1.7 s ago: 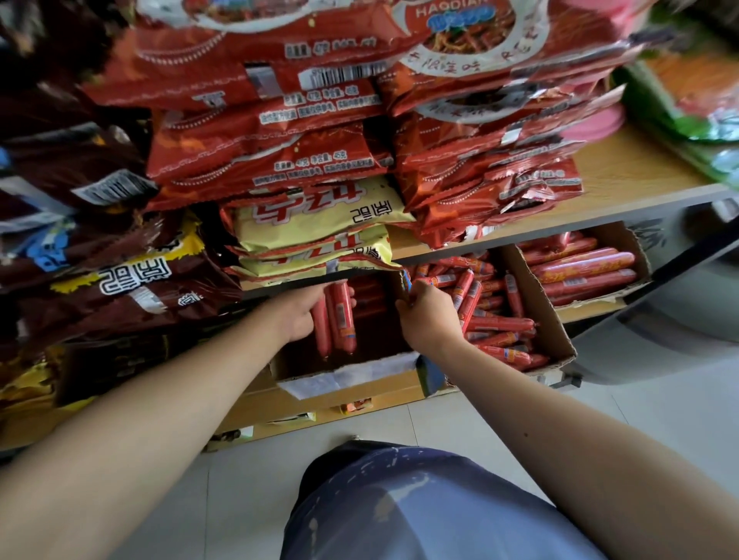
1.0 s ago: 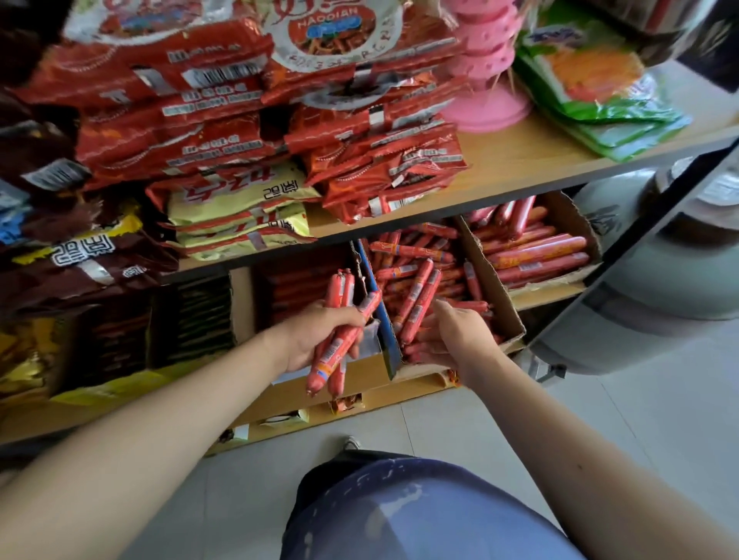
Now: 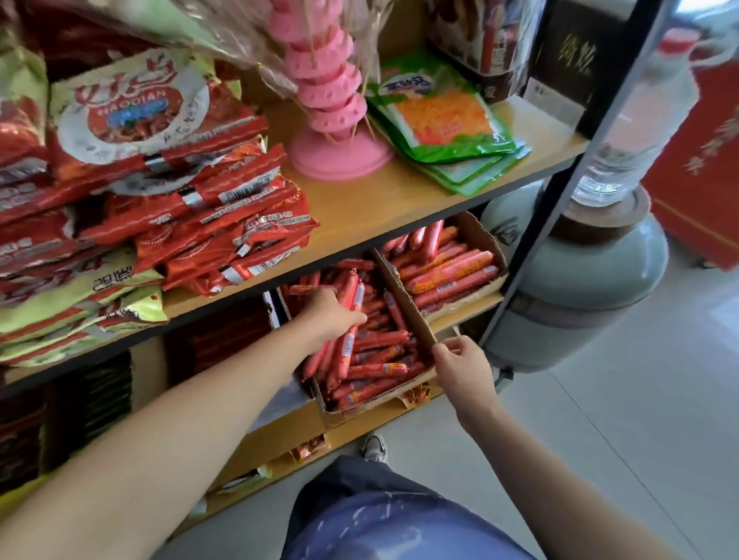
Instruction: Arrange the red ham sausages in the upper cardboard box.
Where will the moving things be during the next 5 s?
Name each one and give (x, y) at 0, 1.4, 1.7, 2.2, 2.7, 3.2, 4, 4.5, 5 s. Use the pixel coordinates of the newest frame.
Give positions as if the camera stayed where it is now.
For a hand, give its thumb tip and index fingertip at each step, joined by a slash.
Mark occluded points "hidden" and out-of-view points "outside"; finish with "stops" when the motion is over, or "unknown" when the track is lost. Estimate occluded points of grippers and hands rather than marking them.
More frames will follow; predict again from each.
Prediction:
open brown cardboard box of thin sausages: (360, 337) (371, 343) (370, 349) (373, 346) (377, 346) (367, 349) stops
handful of red ham sausages: (341, 329) (373, 344) (374, 354) (374, 352) (370, 335) (372, 335) (370, 336) (378, 326) (373, 325)
left hand: (370, 317)/(344, 301) (399, 351)/(356, 320) (405, 365)/(358, 325) (394, 364)/(362, 327) (377, 358)/(363, 307) (381, 383)/(353, 306) (377, 348)/(364, 297) (396, 384)/(388, 331) (419, 365)/(413, 351)
right hand: (439, 348)/(435, 354) (446, 382)/(434, 369) (446, 397)/(438, 377) (436, 360)/(430, 366) (418, 314)/(437, 312) (397, 380)/(397, 361) (400, 412)/(390, 356) (409, 366)/(398, 361) (445, 301)/(428, 300)

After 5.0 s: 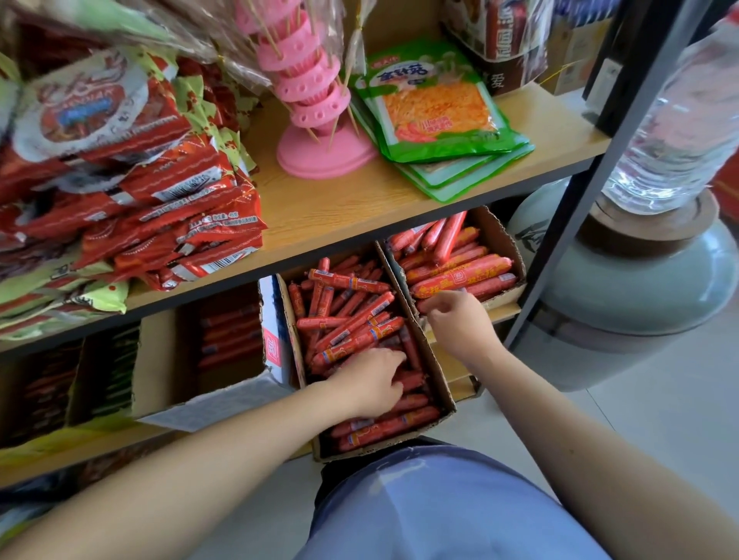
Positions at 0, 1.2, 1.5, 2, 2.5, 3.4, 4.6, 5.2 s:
handful of red ham sausages: (356, 333) (356, 333) (356, 333) (356, 333) (356, 333) (374, 336) (357, 344) hidden
red ham sausage: hidden (404, 324) (382, 387) (392, 393) hidden hidden hidden hidden
red ham sausage: hidden hidden hidden hidden hidden hidden (364, 377) (373, 361)
left hand: (403, 379)/(402, 362) (405, 313)/(398, 309) (370, 398)/(366, 384) (407, 396)/(408, 373) (395, 374)/(412, 338) (361, 372)/(354, 336) (328, 392)/(305, 401) (361, 393)/(362, 363)
right hand: (439, 313)/(421, 309) (448, 330)/(438, 331) (428, 334)/(406, 331) (430, 333)/(408, 332) (428, 330)/(412, 330) (425, 335)/(431, 331) (409, 335)/(408, 360) (417, 318)/(421, 326)

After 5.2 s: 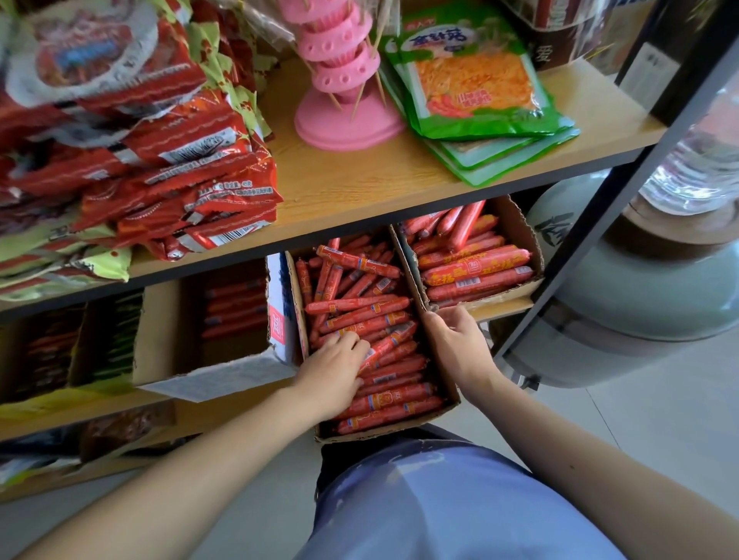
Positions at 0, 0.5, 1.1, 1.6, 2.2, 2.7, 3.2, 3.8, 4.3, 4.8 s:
red ham sausage: (379, 348) (386, 363) (378, 382) (380, 393) hidden hidden hidden hidden hidden hidden
left hand: (365, 379)/(367, 348) (368, 402)/(382, 357) (366, 414)/(382, 369) (376, 425)/(380, 370) (370, 350)/(385, 338) (384, 348)/(388, 352) (392, 362)/(386, 356) (394, 389)/(381, 383) (369, 380)/(378, 360) (368, 324)/(369, 312)
right hand: (428, 308)/(431, 316) (430, 317)/(433, 321) (408, 383)/(380, 366) (408, 405)/(410, 397) (419, 352)/(398, 347) (446, 328)/(420, 325) (446, 326)/(421, 322) (430, 408)/(426, 366) (416, 353)/(411, 324) (425, 347)/(421, 320)

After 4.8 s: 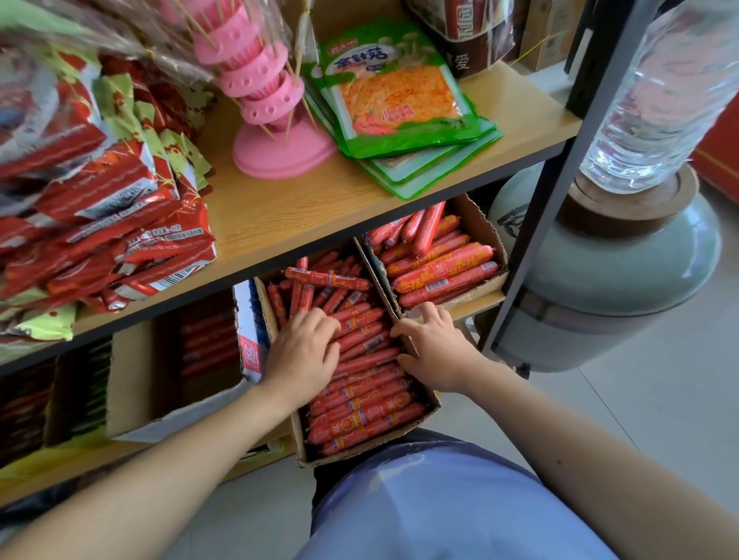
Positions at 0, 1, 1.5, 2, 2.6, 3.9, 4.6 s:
pair of red ham sausages: (349, 322) (346, 315) (343, 321) (350, 326) (363, 354) (346, 357) (346, 357)
left hand: (338, 341)/(338, 328) (349, 349)/(339, 305) (349, 347)/(328, 297) (333, 355)/(341, 296) (343, 381)/(347, 358) (368, 335)/(374, 323) (356, 304)/(363, 292)
right hand: (397, 355)/(392, 329) (393, 356)/(389, 325) (393, 355)/(389, 326) (391, 357)/(387, 327) (421, 340)/(401, 322) (379, 356)/(385, 314) (380, 350)/(386, 311)

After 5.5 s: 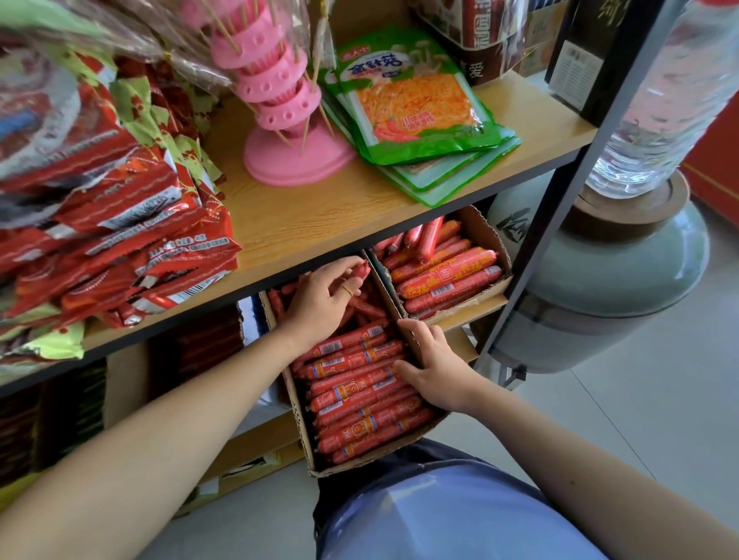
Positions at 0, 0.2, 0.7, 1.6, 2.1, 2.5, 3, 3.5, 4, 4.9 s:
red ham sausage with orange print: (352, 303) (352, 303) (346, 299) (369, 358) (368, 366) hidden hidden hidden hidden hidden
red ham sausage: (341, 291) (329, 358) (346, 369) hidden hidden hidden hidden hidden hidden hidden
pair of red ham sausages: hidden hidden hidden (307, 307) (307, 307) (307, 307) (306, 303) (309, 303) (340, 283) (384, 402)
left hand: (361, 276)/(367, 263) (375, 342)/(381, 326) (336, 326)/(343, 289) (357, 371)/(354, 362) (383, 376)/(354, 324) (370, 338)/(360, 336) (346, 302)/(331, 288) (320, 314)/(303, 273) (347, 289)/(346, 281) (392, 410)/(379, 386)
right hand: (392, 358)/(397, 317) (391, 358)/(396, 319) (399, 349)/(394, 317) (401, 337)/(397, 317) (386, 362)/(390, 321) (389, 355)/(390, 331) (391, 356)/(390, 331) (388, 358)/(392, 331) (390, 353)/(391, 331) (412, 322)/(409, 325)

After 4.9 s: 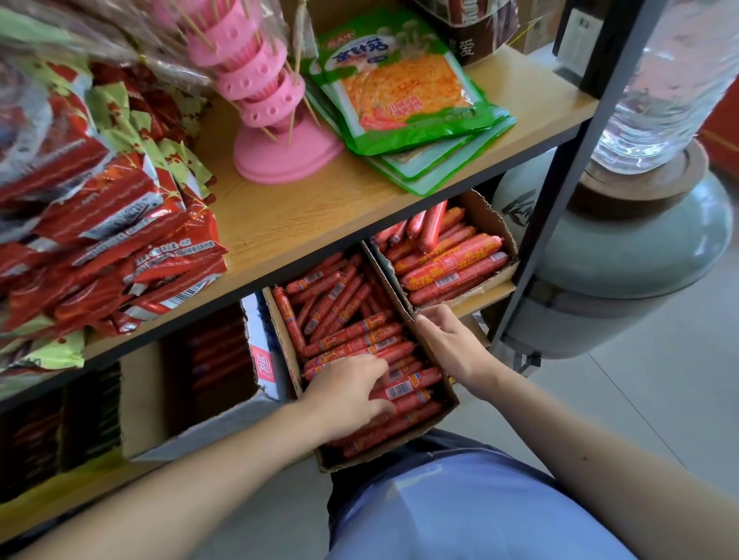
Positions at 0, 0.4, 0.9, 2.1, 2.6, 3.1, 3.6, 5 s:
pair of red ham sausages: (390, 395) (383, 403) (374, 408) stops
few red ham sausages: hidden hidden (334, 299) (344, 286) (345, 294) (333, 299) (337, 305) (345, 270)
left hand: (400, 403)/(386, 380) (373, 429)/(361, 397) (322, 295)/(307, 267) (367, 299)/(329, 281) (367, 303)/(355, 282) (353, 267)/(346, 295) (372, 280)/(364, 286) (338, 247)/(339, 250)
right hand: (417, 313)/(415, 317) (399, 339)/(410, 324) (398, 334)/(409, 326) (404, 339)/(413, 334) (408, 340)/(417, 336) (404, 342)/(412, 338) (408, 343)/(416, 341) (406, 333)/(413, 334)

